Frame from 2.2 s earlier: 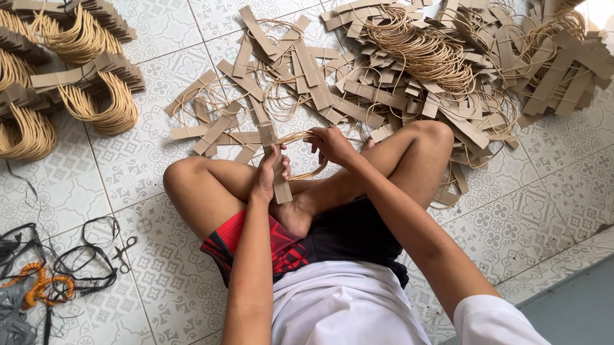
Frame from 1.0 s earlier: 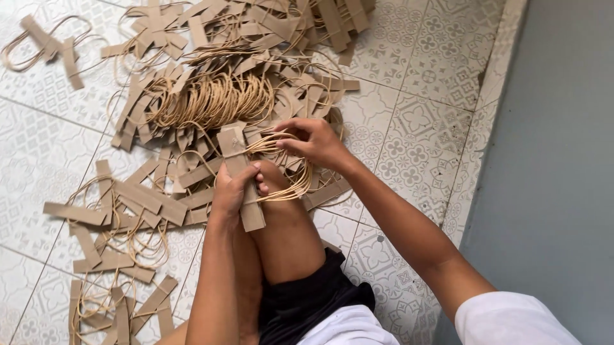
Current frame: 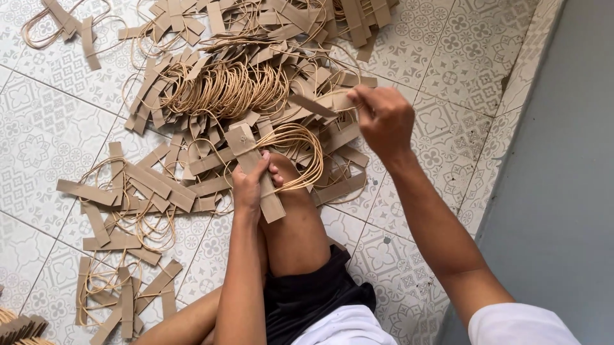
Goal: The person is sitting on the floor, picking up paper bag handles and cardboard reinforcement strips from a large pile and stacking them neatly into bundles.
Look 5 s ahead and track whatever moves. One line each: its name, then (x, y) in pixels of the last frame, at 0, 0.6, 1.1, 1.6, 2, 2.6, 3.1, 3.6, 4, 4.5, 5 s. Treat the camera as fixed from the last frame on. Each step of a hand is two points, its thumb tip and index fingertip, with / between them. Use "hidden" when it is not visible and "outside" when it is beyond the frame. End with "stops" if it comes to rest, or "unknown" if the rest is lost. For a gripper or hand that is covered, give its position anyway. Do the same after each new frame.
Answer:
paper handle with cardboard strip: (321, 100) (274, 168) hidden hidden hidden hidden hidden hidden hidden hidden hidden
paper handle with cardboard strip: (340, 190) (340, 190) (340, 190) (340, 190) (340, 190) (340, 190) (340, 190) (340, 190) (343, 169) (325, 116) (271, 175)
left hand: (266, 154)/(264, 156) (224, 154)/(273, 148) (265, 148)/(275, 155) (248, 147)/(275, 164) (236, 139)/(274, 166) (253, 148)/(268, 161) (252, 145)/(269, 163) (247, 147)/(265, 163) (240, 149)/(262, 161) (247, 152)/(267, 162) (238, 155)/(273, 155)
right hand: (351, 91)/(353, 93) (305, 134)/(302, 132) (297, 127)/(302, 127) (298, 137)/(284, 135) (287, 138)/(247, 125) (298, 140)/(294, 132) (305, 142)/(301, 139) (332, 167)/(333, 154) (339, 130)/(339, 128) (364, 79)/(361, 76) (298, 148)/(303, 138)

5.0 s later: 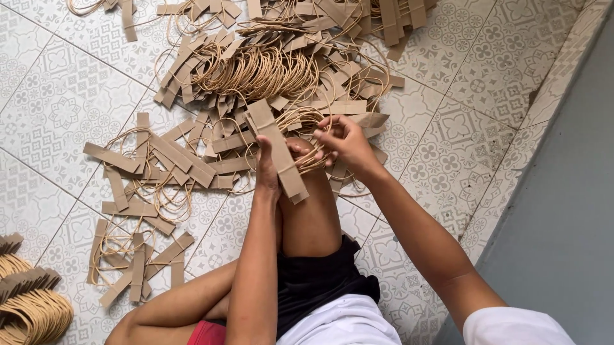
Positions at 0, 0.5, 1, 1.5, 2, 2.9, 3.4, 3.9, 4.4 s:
bundle of paper bag handles: (286, 148) (287, 152) (285, 152) (269, 152) (237, 210) (226, 217) (210, 219) (209, 205) (204, 192)
paper handle with cardboard strip: hidden hidden hidden hidden (217, 158) (217, 158) (220, 175) (231, 157) (233, 190)
left hand: (255, 135)/(288, 139) (285, 153)/(285, 138) (261, 133)/(279, 139) (241, 130)/(266, 138) (219, 201)/(239, 204) (204, 218)/(222, 214) (189, 227)/(196, 218) (193, 213)/(211, 202) (192, 206)/(214, 185)
right hand: (316, 134)/(321, 125) (316, 140)/(310, 100) (314, 129)/(311, 113) (300, 128)/(300, 113) (256, 183)/(260, 169) (242, 182)/(246, 180) (245, 178)/(247, 180) (253, 135)/(254, 134) (250, 165)/(249, 160)

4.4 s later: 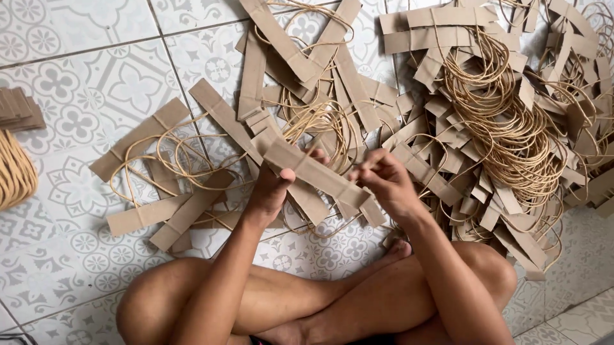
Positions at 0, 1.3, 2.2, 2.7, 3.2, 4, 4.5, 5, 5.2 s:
bundle of paper bag handles: (299, 158) (318, 184) (321, 198) (320, 203) (297, 179) (224, 151) (241, 172) (248, 165) (256, 162)
paper handle with cardboard strip: hidden hidden (312, 161) (312, 161) (312, 161) (312, 161) (336, 201) (327, 202) (265, 180)
left hand: (286, 179)/(304, 146) (301, 164)/(320, 192) (333, 181)/(333, 209) (351, 210)/(330, 217) (306, 168)/(302, 189) (204, 129)/(213, 140) (217, 151)/(230, 159) (209, 149)/(233, 151) (207, 152)/(237, 152)
right hand: (364, 171)/(367, 164) (358, 165)/(356, 166) (376, 192)/(355, 125) (394, 216)/(352, 128) (344, 176)/(345, 175) (294, 230)/(297, 227) (380, 188)/(373, 185) (389, 171)/(385, 165) (329, 165)/(327, 158)

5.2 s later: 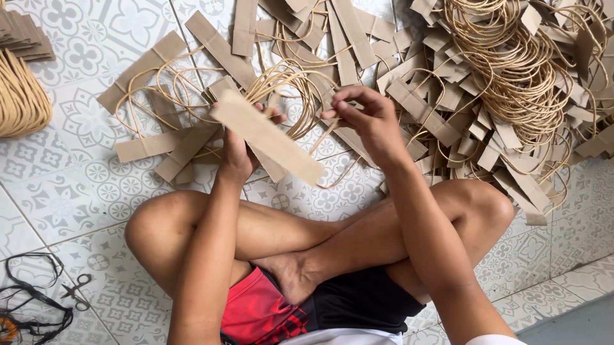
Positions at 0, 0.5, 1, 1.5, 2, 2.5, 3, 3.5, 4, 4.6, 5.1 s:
bundle of paper bag handles: (264, 117) (258, 122) (286, 143) (275, 138) (273, 137) (274, 137) (224, 118) (221, 114) (239, 115) (269, 123) (282, 138)
paper handle with cardboard strip: (328, 98) (328, 98) (328, 98) (328, 98) (328, 98) (328, 98) (328, 98) (325, 124) (331, 158) (264, 129) hidden
left hand: (216, 105)/(246, 108) (237, 106)/(257, 111) (285, 132)/(291, 141) (242, 111)/(267, 134) (213, 111)/(263, 135) (219, 104)/(261, 137) (155, 112)/(210, 117) (153, 113)/(209, 114) (183, 112)/(232, 111) (267, 109)/(270, 115) (287, 140)/(286, 129)
right hand: (334, 116)/(332, 109) (310, 121)/(320, 103) (325, 121)/(310, 105) (312, 121)/(324, 127) (329, 92)/(333, 122) (322, 96)/(332, 122) (313, 124)/(311, 105) (312, 167)/(317, 167) (406, 97)/(391, 105) (313, 112)/(317, 92) (305, 124)/(313, 82)

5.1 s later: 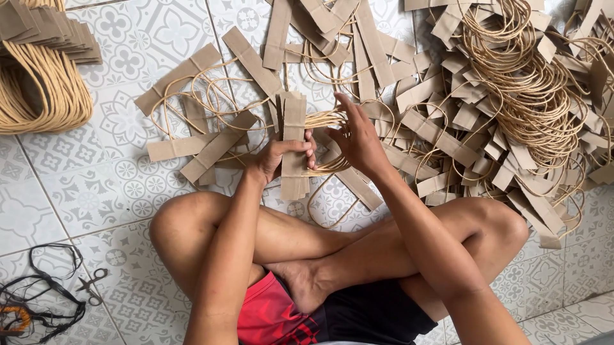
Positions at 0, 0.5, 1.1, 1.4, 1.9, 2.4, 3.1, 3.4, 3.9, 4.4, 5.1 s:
bundle of paper bag handles: (303, 144) (312, 154) (316, 167) (315, 171) (314, 170) (307, 154) (259, 128) (245, 119) (241, 117) (268, 122) (295, 142)
paper handle with cardboard strip: (252, 65) (252, 65) (252, 65) (252, 65) (252, 65) (252, 65) (252, 65) (252, 65) (302, 60) (338, 112) (293, 145)
left hand: (308, 146)/(308, 135) (316, 153)/(318, 152) (308, 142)/(320, 165) (294, 133)/(321, 156) (330, 155)/(322, 173) (316, 136)/(312, 151) (227, 106)/(245, 125) (221, 108)/(230, 116) (208, 102)/(228, 109) (237, 111)/(269, 114) (288, 122)/(293, 140)
right hand: (326, 131)/(336, 92) (344, 136)/(348, 137) (322, 146)/(329, 91) (316, 139)/(315, 111) (321, 136)/(316, 114) (322, 150)/(335, 89) (348, 110)/(327, 94) (315, 145)/(321, 132) (402, 86)/(398, 85) (430, 90)/(417, 96) (320, 132)/(344, 92)

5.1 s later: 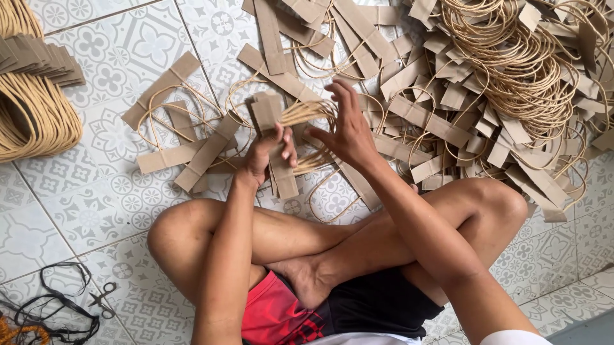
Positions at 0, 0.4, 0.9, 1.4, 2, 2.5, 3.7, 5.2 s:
bundle of paper bag handles: (285, 142) (297, 151) (285, 151) (267, 152) (266, 152) (262, 144) (291, 150) (272, 158)
paper handle with cardboard strip: (356, 182) (356, 182) (356, 182) (356, 182) (348, 167) (353, 173) (291, 159) hidden
left hand: (276, 123)/(285, 140) (294, 130)/(298, 149) (277, 130)/(285, 146) (237, 130)/(256, 145) (238, 129)/(256, 144) (229, 124)/(251, 135) (286, 131)/(293, 142) (244, 135)/(265, 144)
right hand: (308, 128)/(326, 86) (334, 132)/(316, 120) (316, 143)/(318, 109) (307, 208)/(300, 199) (305, 190)/(299, 184) (332, 190)/(325, 180) (314, 146)/(339, 101) (333, 157)/(333, 132)

